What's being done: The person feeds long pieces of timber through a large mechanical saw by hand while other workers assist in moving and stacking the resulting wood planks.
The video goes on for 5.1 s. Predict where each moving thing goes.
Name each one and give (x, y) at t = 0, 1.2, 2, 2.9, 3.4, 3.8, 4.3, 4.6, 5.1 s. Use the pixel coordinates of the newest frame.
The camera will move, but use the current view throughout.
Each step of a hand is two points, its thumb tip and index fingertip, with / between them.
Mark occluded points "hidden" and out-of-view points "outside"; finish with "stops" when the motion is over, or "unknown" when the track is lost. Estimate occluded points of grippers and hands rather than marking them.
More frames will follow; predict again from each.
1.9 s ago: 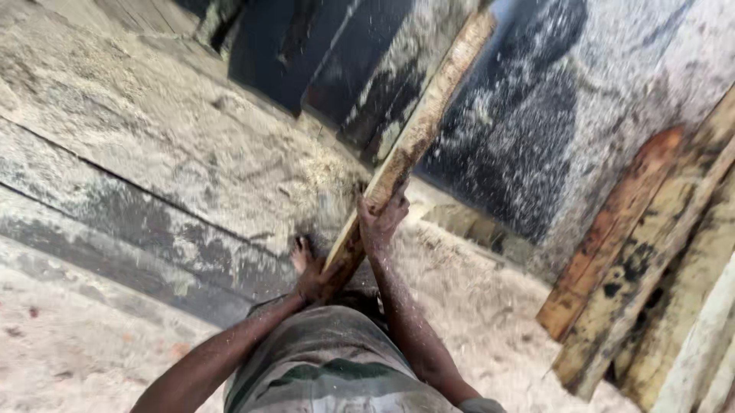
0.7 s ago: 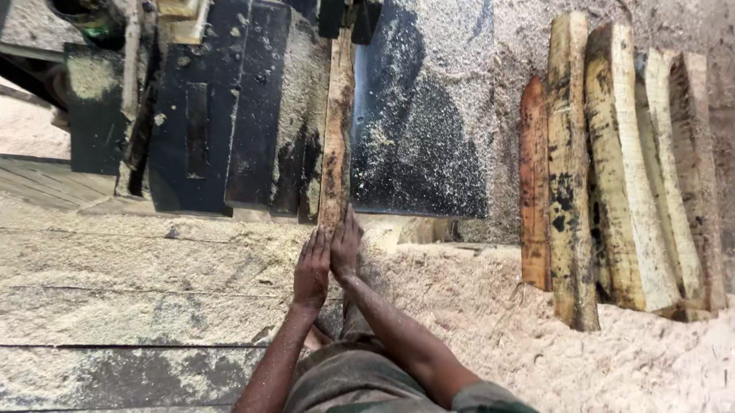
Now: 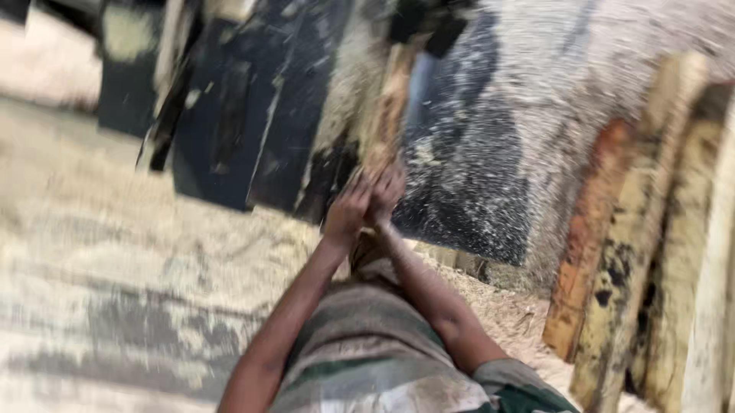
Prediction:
narrow wood slab with brown bark edge: (392, 103) hidden (414, 178) (369, 200) (340, 129) (443, 209) (350, 93) (318, 54) (328, 14)
left hand: (357, 203)/(369, 177) (277, 380)/(276, 378) (349, 301)/(344, 291) (339, 315)/(334, 317) (347, 247)/(331, 223) (415, 258)/(418, 247) (339, 175)/(334, 162) (312, 125)/(314, 102) (275, 114)/(277, 102)
right hand: (371, 174)/(390, 162) (344, 273)/(340, 249) (389, 216)/(422, 195) (342, 239)/(375, 221) (339, 177)/(347, 165) (368, 221)/(379, 206) (341, 122)/(358, 106) (364, 142)/(369, 125) (370, 155)/(374, 140)

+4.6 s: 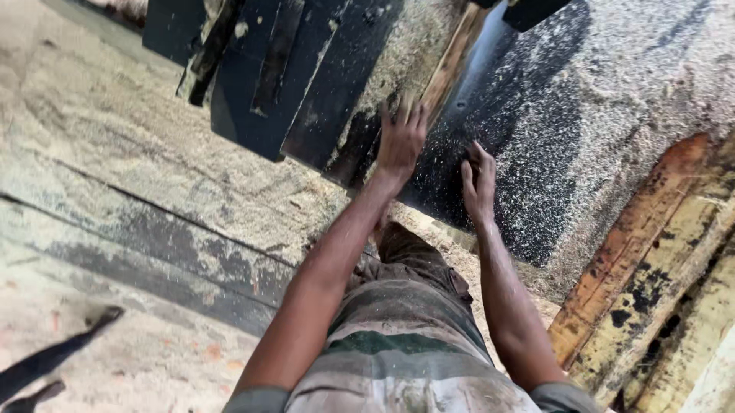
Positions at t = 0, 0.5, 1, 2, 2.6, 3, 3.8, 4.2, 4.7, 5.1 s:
narrow wood slab with brown bark edge: (455, 55) (483, 2) (472, 112) (458, 263) (461, 281) (541, 266) hidden hidden hidden hidden
curved pale yellow wood slab: (706, 338) (706, 338) (706, 338) (706, 338) (706, 338) (706, 338) (706, 338) (706, 338) (660, 268) (518, 214)
left hand: (411, 128)/(422, 103) (375, 110)/(382, 97) (284, 313)/(271, 319) (396, 317)/(375, 304) (385, 321)/(392, 332) (423, 352)/(410, 311) (384, 320)/(373, 299) (398, 311)/(384, 295) (445, 318)/(430, 302) (466, 318)/(449, 291)
right hand: (465, 163)/(475, 143) (467, 180)/(476, 163) (459, 227)/(476, 211) (457, 365)/(460, 352) (445, 287)/(477, 268) (491, 275)/(473, 264) outside (655, 391)/(712, 400) (658, 345)/(700, 345) (471, 296)/(512, 291)

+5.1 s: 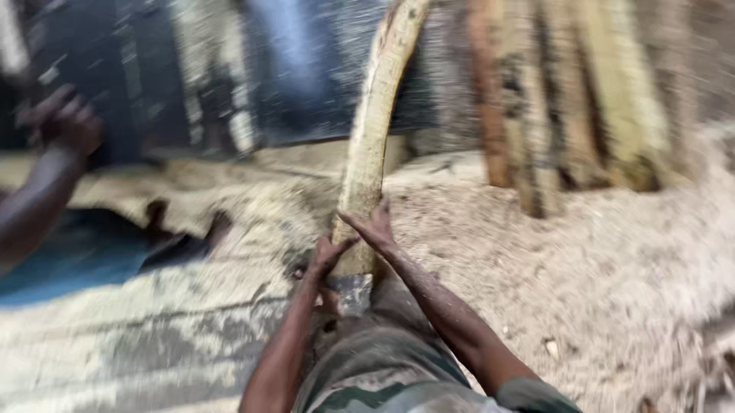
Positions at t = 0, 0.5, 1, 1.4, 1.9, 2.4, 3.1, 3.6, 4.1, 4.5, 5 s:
curved pale yellow wood slab: (373, 126) (276, 184) (269, 116) (219, 35) outside outside outside outside outside outside (279, 94)
left hand: (353, 239)/(335, 228) (315, 302)/(308, 290) (304, 225)/(296, 221) (305, 166)/(262, 145) (275, 129)/(235, 95) (297, 139)/(269, 105) (262, 82)/(247, 47) (234, 57)/(215, 18) (221, 126)/(202, 125) (240, 175)/(225, 174) (277, 228)/(261, 221)
right hand: (338, 215)/(378, 187) (313, 243)/(322, 217) (309, 169)/(318, 144) (298, 113)/(302, 86) (274, 87)/(280, 63) (297, 93)/(301, 72) (281, 21)/(293, 9) outside outside outside (358, 25)/(411, 5)

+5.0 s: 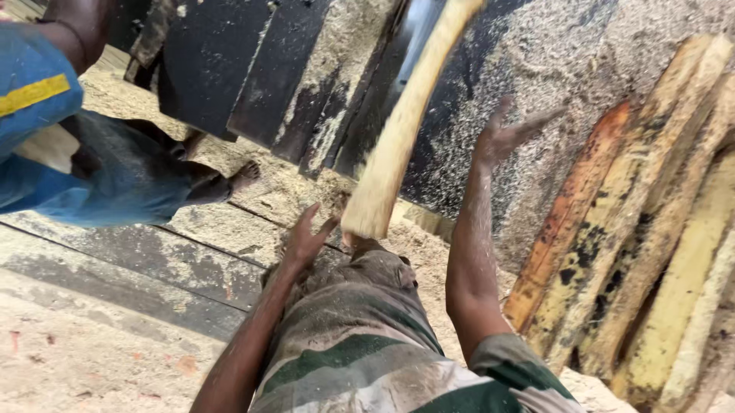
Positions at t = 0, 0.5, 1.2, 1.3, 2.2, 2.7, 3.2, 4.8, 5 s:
curved pale yellow wood slab: (404, 120) (360, 175) (373, 84) (379, 63) (418, 46) (425, 46) (443, 33) outside (409, 2)
left hand: (334, 224)/(317, 211) (319, 286)/(319, 281) (347, 191)/(332, 195) (357, 179)/(333, 159) (367, 168)/(361, 118) (360, 151)/(370, 123) (396, 100)/(409, 64) (289, 229)/(285, 228) (281, 243)/(277, 241)
right hand: (493, 100)/(540, 106) (327, 216)/(376, 186) (349, 116)/(392, 86) (348, 105)/(390, 78) (398, 102)/(420, 89) (411, 123)/(421, 115) (448, 68)/(455, 63) outside outside

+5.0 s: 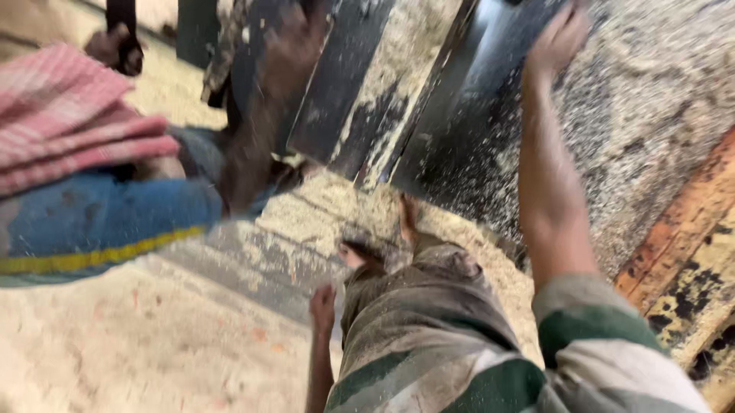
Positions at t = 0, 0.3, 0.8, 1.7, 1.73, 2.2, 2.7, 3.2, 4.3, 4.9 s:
curved pale yellow wood slab: (479, 30) (473, 58) (460, 110) (347, 245) (347, 240) (390, 163) (436, 59) (457, 50) (465, 20) (502, 5)
left hand: (335, 284)/(332, 279) (340, 322)/(336, 319) (302, 304)/(292, 296) (312, 362)/(315, 346) (314, 354)/(318, 341) (351, 261)/(346, 261) (408, 198)/(384, 147) (421, 194)/(406, 144) (423, 89)/(421, 54) (352, 191)/(345, 176)
right hand: (568, 23)/(589, 7) (538, 207)/(552, 194) (493, 180)/(506, 170) (305, 321)/(342, 300) (307, 313)/(344, 293) (349, 212)/(388, 191) (396, 129)/(426, 115) (425, 104)/(456, 90) (468, 47)/(471, 39) outside

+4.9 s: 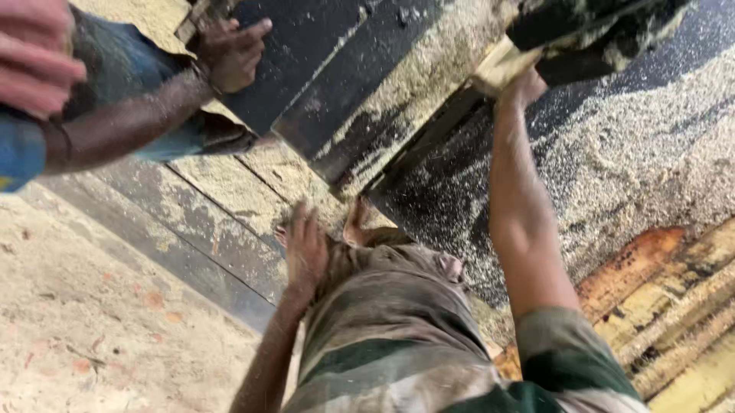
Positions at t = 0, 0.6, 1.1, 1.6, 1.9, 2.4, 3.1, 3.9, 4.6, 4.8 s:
long yellowish wood slab with black stains: (649, 301) (649, 301) (649, 301) (543, 346) (557, 333) (549, 291) (391, 277) (415, 231) (466, 190) (489, 162)
left hand: (320, 218)/(317, 200) (291, 289)/(282, 272) (379, 346)/(386, 337) (369, 385)/(371, 365) outside/(427, 412) (453, 412)/(442, 381) outside (302, 400)/(302, 356) (375, 337)/(362, 308) (403, 305)/(388, 282)
right hand: (567, 21)/(574, 20) (490, 254)/(519, 263) (414, 364)/(416, 355) outside outside outside/(430, 410) (312, 403)/(362, 382) (323, 335)/(376, 324) (393, 271)/(443, 265) (424, 237)/(475, 235)

